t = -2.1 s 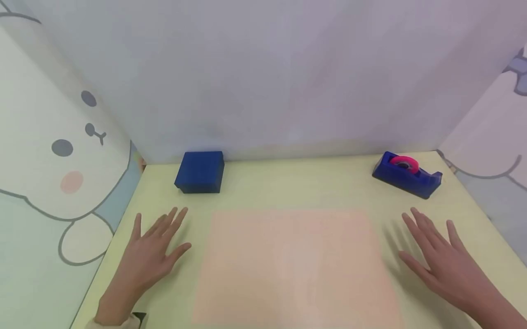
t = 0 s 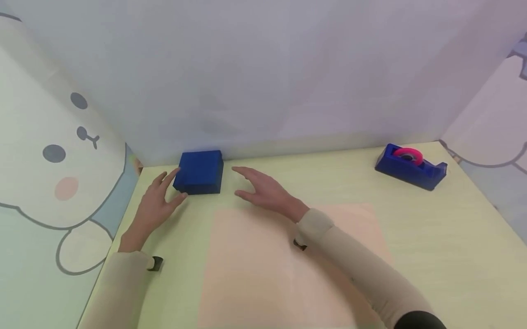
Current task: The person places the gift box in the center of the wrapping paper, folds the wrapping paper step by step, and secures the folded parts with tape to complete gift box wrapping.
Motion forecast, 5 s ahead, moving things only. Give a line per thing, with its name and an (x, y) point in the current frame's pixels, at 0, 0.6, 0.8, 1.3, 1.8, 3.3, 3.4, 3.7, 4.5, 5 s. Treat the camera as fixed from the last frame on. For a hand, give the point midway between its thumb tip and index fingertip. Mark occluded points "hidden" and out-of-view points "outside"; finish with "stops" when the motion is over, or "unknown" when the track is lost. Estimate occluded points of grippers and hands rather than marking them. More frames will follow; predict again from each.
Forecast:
blue square gift box: (199, 172) (199, 172) (200, 172) (202, 168) (226, 168) (299, 248) (299, 248) (299, 245) (302, 226) (302, 229)
peach and green wrapping paper: (296, 263) (296, 263) (296, 263) (296, 263) (296, 263) (296, 263) (296, 263) (302, 262) (305, 240) (305, 240)
left hand: (178, 183) (185, 182) (185, 181) (188, 180) (212, 183) (285, 272) (281, 270) (273, 263) (278, 239) (277, 240)
right hand: (232, 181) (212, 181) (210, 182) (213, 178) (241, 178) (321, 271) (323, 270) (331, 261) (329, 241) (329, 244)

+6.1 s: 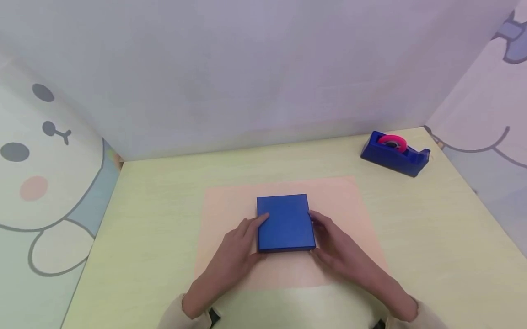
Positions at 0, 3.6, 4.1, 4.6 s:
peach and green wrapping paper: (287, 232) hidden hidden (274, 232)

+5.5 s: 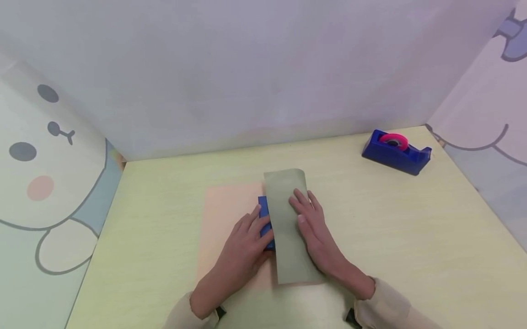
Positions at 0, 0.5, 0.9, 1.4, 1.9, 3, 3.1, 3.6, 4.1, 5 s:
right hand: (297, 208) (293, 212) (317, 198) (312, 211) (320, 231) (321, 218) (317, 214) (317, 229) (318, 225) (316, 212)

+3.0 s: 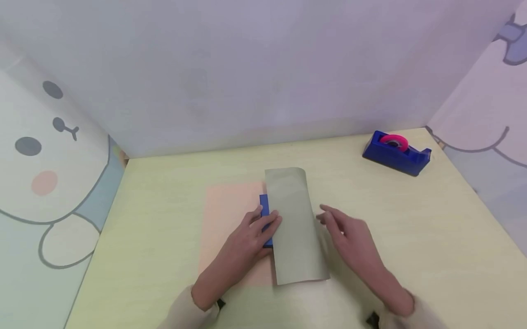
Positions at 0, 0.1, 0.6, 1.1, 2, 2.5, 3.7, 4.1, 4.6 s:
left hand: (278, 238) (277, 238) (278, 237) (277, 238) (277, 238) (278, 238) (226, 226) (205, 236) (208, 239)
right hand: (322, 216) (317, 212) (317, 227) (318, 223) (316, 210) (321, 238) (284, 213) (284, 212) unknown

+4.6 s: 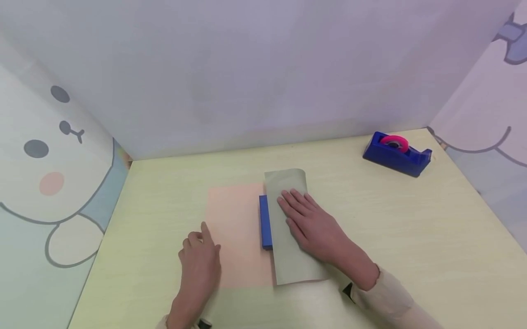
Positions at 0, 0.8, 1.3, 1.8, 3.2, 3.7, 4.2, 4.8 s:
peach and green wrapping paper: (276, 231) (275, 230) (274, 231) (279, 230) (284, 229) stops
left hand: (208, 239) (213, 229) (225, 225) (251, 216) (255, 204) (258, 198) (263, 202) (271, 204)

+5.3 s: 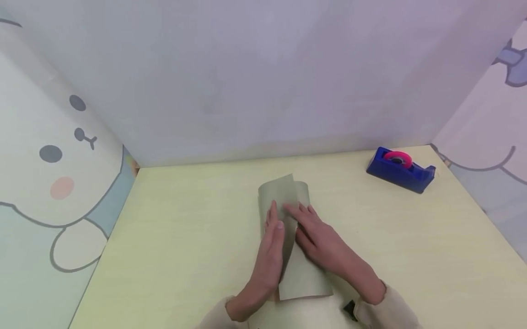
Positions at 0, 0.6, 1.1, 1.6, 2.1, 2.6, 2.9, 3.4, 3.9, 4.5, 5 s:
left hand: (277, 214) (280, 298) (290, 296) (284, 251) (285, 243) (268, 228) (271, 225) (280, 223) (289, 224) stops
right hand: (294, 218) (294, 219) (293, 219) (297, 212) (297, 214) (309, 217) (304, 219) (308, 217) (305, 215) (301, 215) (300, 216)

